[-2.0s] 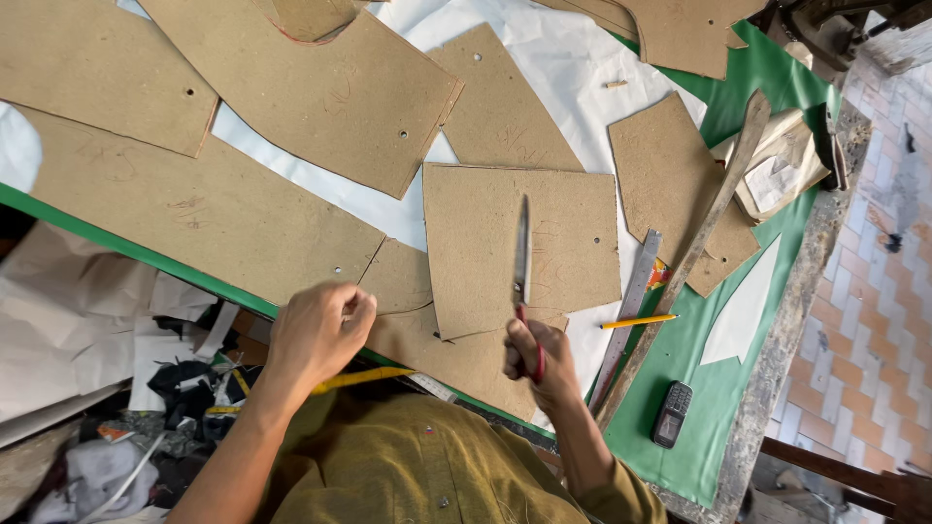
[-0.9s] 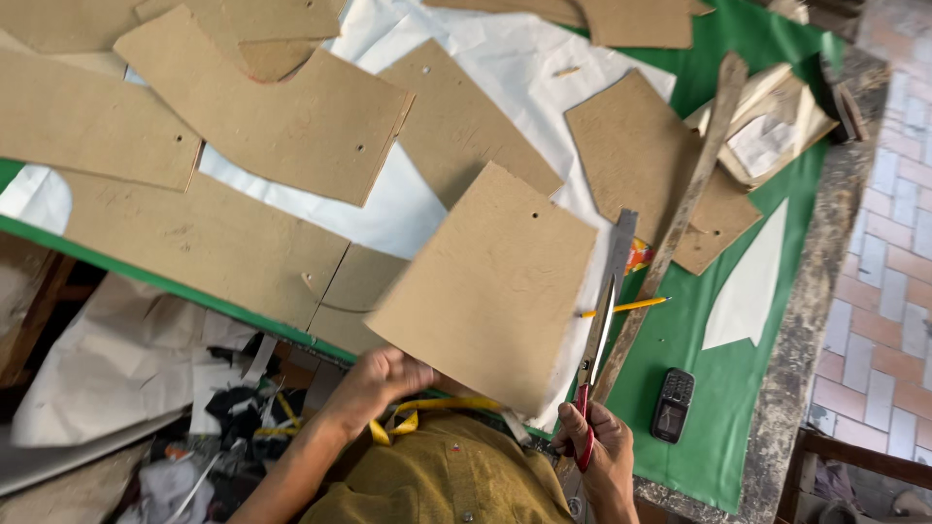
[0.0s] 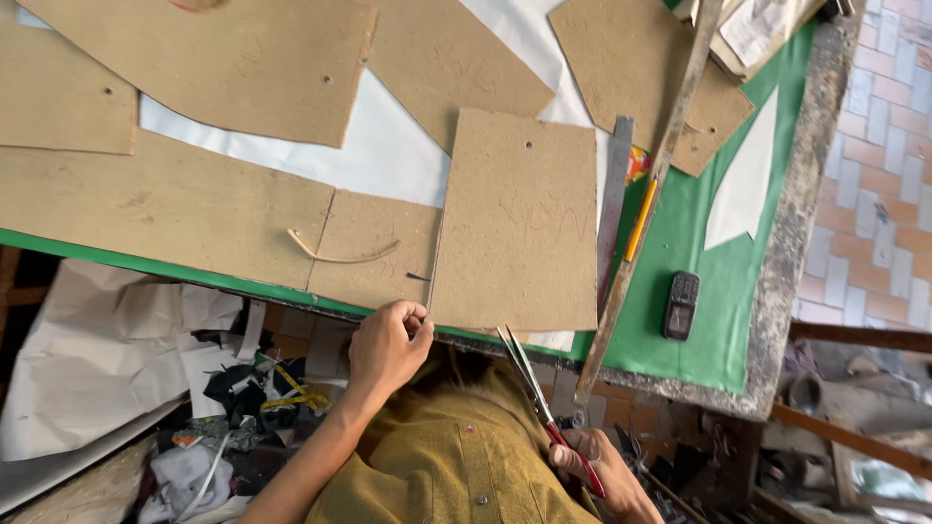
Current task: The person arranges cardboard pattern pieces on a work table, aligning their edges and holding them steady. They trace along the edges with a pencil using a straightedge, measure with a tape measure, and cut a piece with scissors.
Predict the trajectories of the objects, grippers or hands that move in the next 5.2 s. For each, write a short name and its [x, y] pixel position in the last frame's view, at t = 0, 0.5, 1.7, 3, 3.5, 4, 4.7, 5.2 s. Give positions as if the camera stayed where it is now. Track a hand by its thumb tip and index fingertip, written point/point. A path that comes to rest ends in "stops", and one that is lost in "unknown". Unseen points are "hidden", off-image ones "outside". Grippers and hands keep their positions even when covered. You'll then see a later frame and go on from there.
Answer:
red-handled scissors: [543, 413] [521, 411] [456, 384] [448, 383] [451, 383] [454, 381] [456, 363] [455, 345]
rectangular cardboard pattern piece: [518, 221] [518, 221] [531, 224] [528, 226] stops
yellow and white tape measure: [303, 393] [378, 396] [406, 400] [343, 345] [278, 208] [269, 214] stops
left hand: [429, 326]/[420, 318] [424, 322]/[425, 323] [448, 336]/[452, 336] [407, 214]/[385, 214] [475, 161]/[479, 118] stops
right hand: [551, 449]/[562, 472] [536, 444]/[524, 462] [454, 431]/[446, 426] [432, 415]/[439, 440] [442, 414]/[444, 438] [435, 413]/[445, 439] [449, 389]/[449, 414] [442, 374]/[448, 402]

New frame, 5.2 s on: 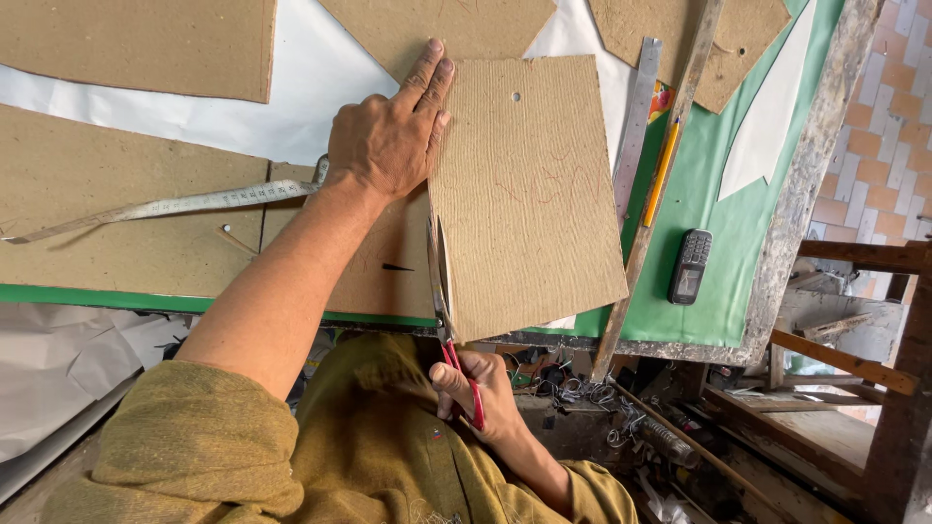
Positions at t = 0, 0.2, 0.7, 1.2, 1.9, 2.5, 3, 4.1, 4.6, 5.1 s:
red-handled scissors: [444, 329] [449, 327] [446, 315] [461, 317] [464, 321] [462, 308] [463, 301] [754, 220] stops
rectangular cardboard pattern piece: [524, 195] [528, 194] [526, 194] [532, 200] [527, 198] [526, 198] [531, 200] [326, 60] [436, 101] [441, 108]
yellow and white tape measure: [189, 204] [191, 205] [191, 207] [176, 210] [177, 215] [179, 217] [177, 216] [214, 312] [148, 283] [45, 301]
left hand: [452, 107]/[458, 52] [450, 108]/[457, 55] [458, 86]/[465, 49] [462, 56]/[450, 49] [449, 74]/[444, 62] [452, 77]/[447, 65] [451, 84]/[440, 76] [95, 129]/[100, 145] [299, 146]/[295, 137] [278, 170]/[274, 154]
right hand: [434, 368]/[442, 391] [447, 360]/[444, 382] [437, 352]/[444, 374] [463, 341]/[466, 368] [456, 346]/[462, 367] [448, 339]/[471, 360] [450, 338]/[465, 358] [725, 240]/[740, 234] [540, 179]/[549, 170] [544, 185]/[563, 162]

